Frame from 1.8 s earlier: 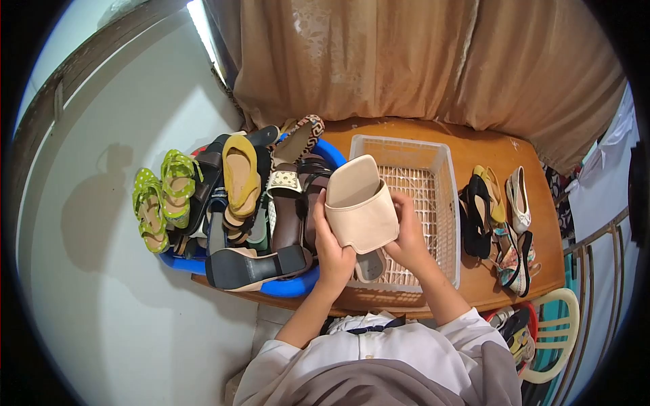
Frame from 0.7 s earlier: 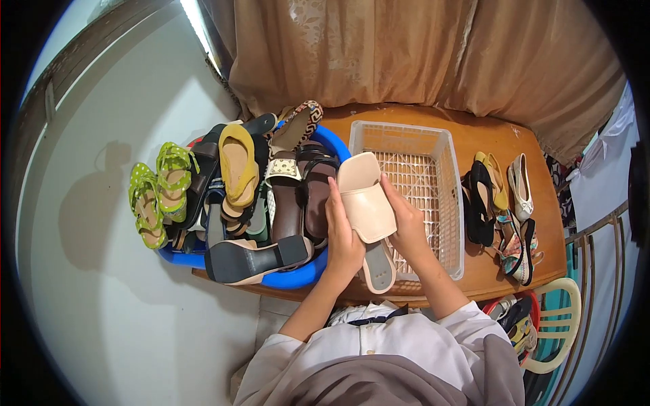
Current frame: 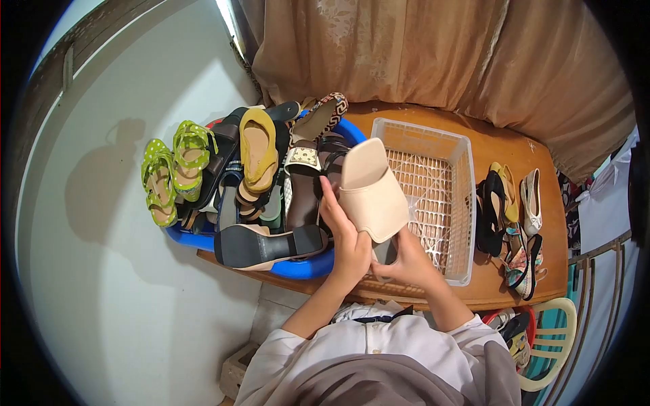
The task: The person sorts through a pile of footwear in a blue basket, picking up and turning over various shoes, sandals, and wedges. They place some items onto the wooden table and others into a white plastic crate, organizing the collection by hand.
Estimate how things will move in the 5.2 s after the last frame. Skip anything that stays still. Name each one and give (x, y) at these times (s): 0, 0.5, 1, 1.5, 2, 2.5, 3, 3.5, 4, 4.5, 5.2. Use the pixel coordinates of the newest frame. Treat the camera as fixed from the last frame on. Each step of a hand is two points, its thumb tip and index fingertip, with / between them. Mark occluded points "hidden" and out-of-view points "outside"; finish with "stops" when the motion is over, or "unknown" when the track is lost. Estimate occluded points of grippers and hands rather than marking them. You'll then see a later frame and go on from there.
beige block-heel mule: (374, 203) (417, 191) (437, 205) (459, 211) (448, 204) (450, 189) (482, 189) (427, 220) (454, 258) stops
beige block-heel mule: (269, 247) (269, 247) (268, 240) (351, 216) (376, 220) (393, 234) (398, 206) (358, 202) (376, 210) (395, 221) (395, 223)
left hand: (359, 224)/(323, 180) (327, 241)/(298, 217) (182, 290)/(177, 250) (278, 233)/(290, 209) (300, 228)/(325, 212) (369, 243)/(381, 231) (399, 222)/(399, 211) (372, 215)/(380, 204) (391, 232)/(384, 211) (393, 233)/(369, 205) (387, 218)/(361, 182)
right hand: (370, 263)/(388, 206) (397, 241)/(419, 204) (412, 243)/(433, 209) (423, 249)/(439, 211) (424, 242)/(429, 207) (446, 239)/(442, 186) (457, 235)/(466, 185) (416, 242)/(429, 230) (411, 245)/(417, 220) (408, 219)/(419, 186) (410, 216)/(416, 187)

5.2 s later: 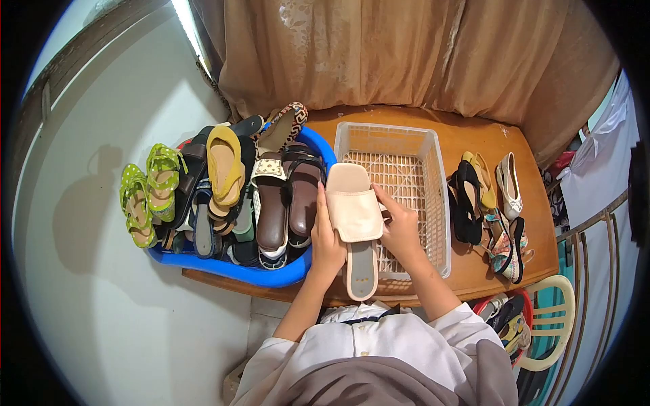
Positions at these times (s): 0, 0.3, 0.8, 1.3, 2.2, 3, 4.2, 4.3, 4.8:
beige block-heel mule: (405, 251) (405, 251) (405, 251) (405, 251) (391, 197) (402, 187) (350, 248) (349, 246) (356, 226)
beige block-heel mule: (355, 223) (354, 219) (352, 223) (355, 219) (296, 208) (312, 227) (325, 230) (323, 230) (323, 224)
left hand: (349, 219)/(320, 187) (360, 221)/(325, 195) (347, 222)/(335, 202) (369, 242)/(367, 224) (308, 235)/(320, 201) (296, 221)/(344, 217) (316, 225)/(354, 220) (316, 224)/(353, 218) (326, 229)/(358, 222)
right hand: (374, 215)/(375, 185) (360, 214)/(377, 177) (356, 212)/(368, 175) (360, 215)/(372, 174) (405, 230)/(413, 212) (405, 217)/(416, 178) (384, 207)/(358, 193) (383, 206)/(358, 178) (364, 263)/(379, 200)

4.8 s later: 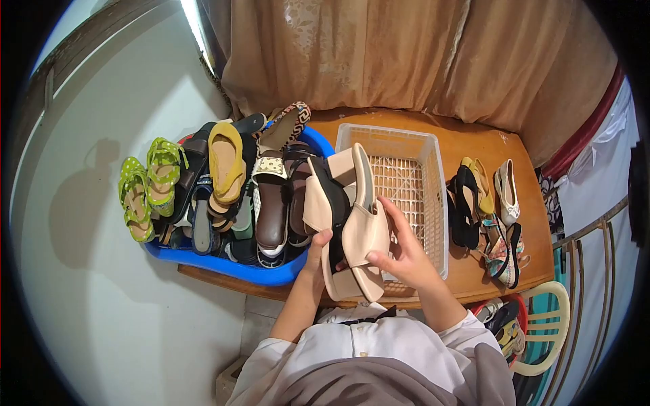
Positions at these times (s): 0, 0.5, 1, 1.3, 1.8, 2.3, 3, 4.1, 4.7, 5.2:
beige block-heel mule: (364, 223) (378, 219) (385, 221) (382, 223) (378, 230) (372, 234) (412, 182) (523, 237) (532, 225) (531, 228)
beige block-heel mule: (325, 223) (332, 224) (339, 226) (338, 225) (335, 235) (330, 236) (407, 239) (540, 237) (543, 234) (539, 242)
left hand: (328, 228)/(359, 222) (352, 247)/(347, 204) (347, 238)/(349, 218) (340, 228)/(348, 220) (334, 223)/(365, 212) (322, 224)/(342, 223) (404, 242)/(387, 221) (472, 228)/(464, 218) (461, 222)/(457, 218) (461, 231)/(459, 229)
right hand: (365, 262)/(382, 201) (386, 289)/(388, 206) (390, 284)/(378, 229) (387, 284)/(382, 213) (385, 289)/(375, 230) (388, 288)/(373, 222) (394, 253)/(421, 214) (539, 237)/(530, 236) (534, 242)/(543, 233) (532, 247)/(541, 233)

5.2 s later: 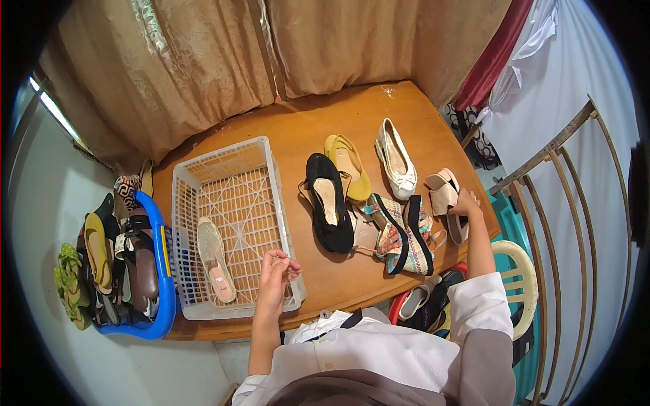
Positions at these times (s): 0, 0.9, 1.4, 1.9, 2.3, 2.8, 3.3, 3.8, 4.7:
beige block-heel mule: (440, 194) (438, 208) stops
brown sandal with two black straps: (141, 258) (141, 258) (141, 258) (127, 272) (166, 268) (163, 267) (172, 268) stops
brown slide with white patterned strap: (125, 264) (125, 264) (125, 264) (125, 264) (125, 264) (128, 270) (84, 293) (138, 274) (130, 282)
left hand: (284, 259)/(284, 255) (220, 278)/(223, 276) (145, 281)/(132, 282) (124, 307)/(124, 293) (150, 310)/(150, 296) (140, 292)/(131, 287) (95, 322)/(93, 317) (139, 296)/(143, 295) (146, 297)/(126, 283)
right hand: (451, 214)/(461, 191) (306, 246)/(308, 238) (183, 312)/(178, 307) (179, 295)/(175, 280) (161, 302)/(165, 274) (160, 303)/(157, 279) (167, 299)/(168, 279) stops

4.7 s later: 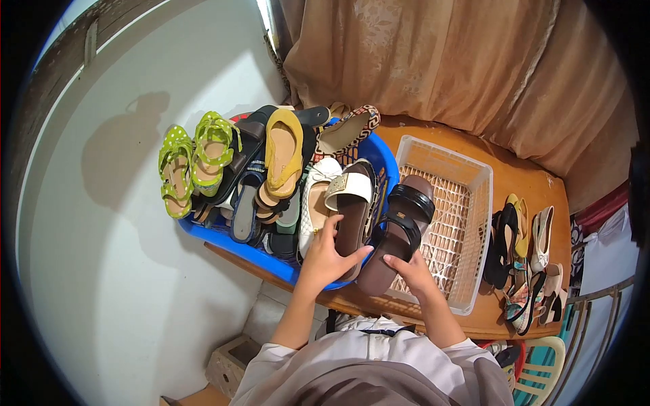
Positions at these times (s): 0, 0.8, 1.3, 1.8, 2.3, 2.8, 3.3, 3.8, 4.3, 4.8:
brown sandal with two black straps: (399, 233) (400, 232) (416, 238) (444, 242) (445, 238) (467, 228) (495, 220) (461, 215) (452, 219) (455, 224)
brown slide with white patterned strap: (350, 218) (356, 222) (353, 233) (360, 229) (378, 221) (398, 226) (404, 218) (398, 223) stops
left hand: (364, 246)/(340, 215) (346, 203)/(340, 177) (348, 216)/(330, 196) (341, 208)/(322, 199) (367, 227)/(341, 220) (334, 214)/(350, 211) (331, 218)/(346, 216) (336, 224)/(349, 219) stops
right hand: (385, 258)/(388, 238) (385, 258)/(388, 239) (405, 257)/(409, 242) (444, 260)/(428, 244) (447, 261)/(435, 247) (469, 243)/(462, 233) (484, 238)/(499, 222) (435, 229)/(463, 219) (490, 230)/(479, 209) (474, 235)/(514, 212)

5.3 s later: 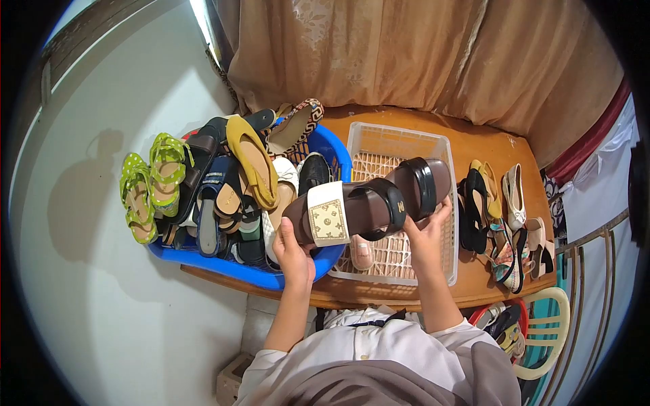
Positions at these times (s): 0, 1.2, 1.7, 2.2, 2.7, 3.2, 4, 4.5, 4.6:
brown sandal with two black straps: (389, 201) (390, 202) (464, 203) (527, 233) (518, 223) (496, 188) (507, 191) stops
brown slide with white patterned strap: (342, 211) (349, 211) (427, 220) (506, 254) (511, 247) (497, 207) (510, 204) (517, 208) (517, 208)
left hand: (282, 220)/(296, 213) (290, 216)/(307, 210) (368, 236)/(374, 223) (448, 254)/(449, 252) (441, 243)/(442, 245) (426, 235)/(428, 237) (389, 237)/(387, 235) (313, 187)/(299, 186) (308, 181)/(296, 179)
right hand: (402, 211)/(437, 188) (428, 217)/(428, 188) (470, 236)/(449, 212) (508, 256)/(515, 243) (515, 238)/(514, 230) (498, 190)/(497, 198) (498, 215)/(508, 201) (490, 229)/(495, 208) (482, 231)/(486, 211)

